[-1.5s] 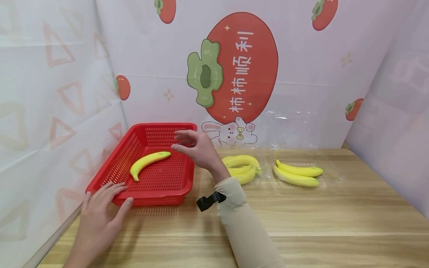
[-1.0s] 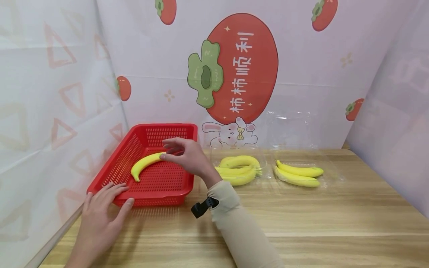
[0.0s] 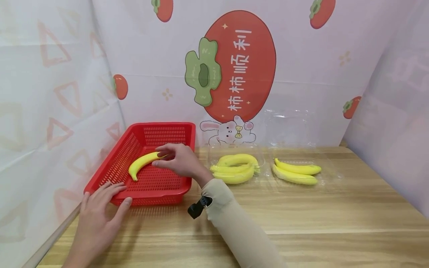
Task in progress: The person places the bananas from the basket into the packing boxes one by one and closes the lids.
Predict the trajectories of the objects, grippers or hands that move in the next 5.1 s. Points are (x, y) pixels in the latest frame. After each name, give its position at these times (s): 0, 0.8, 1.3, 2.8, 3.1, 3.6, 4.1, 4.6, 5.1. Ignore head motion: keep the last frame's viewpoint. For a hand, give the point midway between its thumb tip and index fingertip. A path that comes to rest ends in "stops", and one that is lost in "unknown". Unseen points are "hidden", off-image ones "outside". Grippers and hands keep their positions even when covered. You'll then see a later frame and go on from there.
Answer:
right hand: (152, 159) (152, 163) (154, 161) (154, 159) (153, 163) (143, 183) (137, 191) (143, 181) (131, 159)

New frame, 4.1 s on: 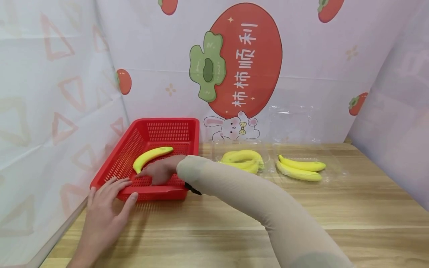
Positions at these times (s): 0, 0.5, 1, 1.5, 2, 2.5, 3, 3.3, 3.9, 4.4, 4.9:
yellow banana: (149, 155) (149, 155) (149, 155) (149, 155) (145, 156) (148, 157) (155, 165) (151, 161) (143, 150) (148, 143) (156, 141)
right hand: (141, 187) (148, 177) (136, 155) (134, 148) (141, 156) (149, 160) (156, 168) (153, 166) (143, 156) (147, 150) (155, 146)

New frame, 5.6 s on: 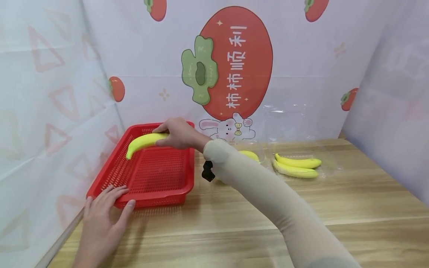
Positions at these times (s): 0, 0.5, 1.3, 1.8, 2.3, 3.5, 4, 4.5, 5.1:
yellow banana: (151, 139) (155, 135) (167, 134) (183, 135) (199, 131) (254, 125) (284, 126) (301, 133) (295, 145)
right hand: (152, 140) (157, 136) (173, 135) (188, 135) (202, 131) (260, 128) (291, 129) (307, 134) (301, 147)

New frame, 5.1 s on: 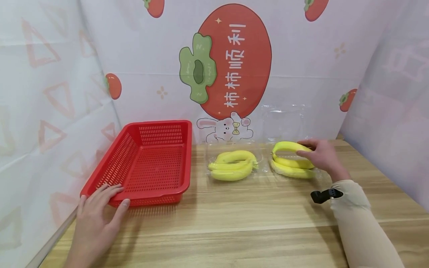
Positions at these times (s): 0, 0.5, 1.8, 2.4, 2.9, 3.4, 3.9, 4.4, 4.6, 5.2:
yellow banana: (292, 146) (290, 152) (296, 155) stops
left hand: (125, 195) (125, 194) (125, 195) (124, 196) (125, 194) (151, 172) (241, 130) (268, 122) (271, 126) (276, 133)
right hand: (298, 148) (296, 153) (305, 138) (308, 137) (310, 135) (314, 128) (327, 105) unknown

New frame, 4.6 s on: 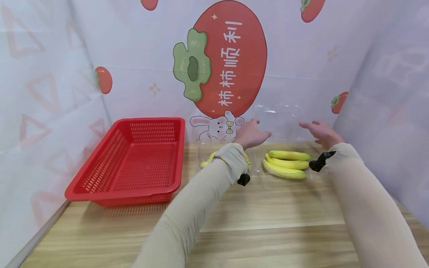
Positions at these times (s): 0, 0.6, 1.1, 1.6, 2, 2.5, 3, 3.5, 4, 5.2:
clear plastic box lid: (278, 124) (278, 124) (277, 123) (279, 122) (283, 121) (287, 123) (292, 127) (295, 138) (295, 152) (291, 154)
left hand: (265, 125) (269, 133) (270, 133) (271, 131) (271, 125) (275, 117) (278, 120) (283, 139) (284, 161) (289, 176)
right hand: (310, 121) (306, 126) (304, 127) (306, 126) (309, 122) (318, 113) (326, 116) (331, 133) unknown

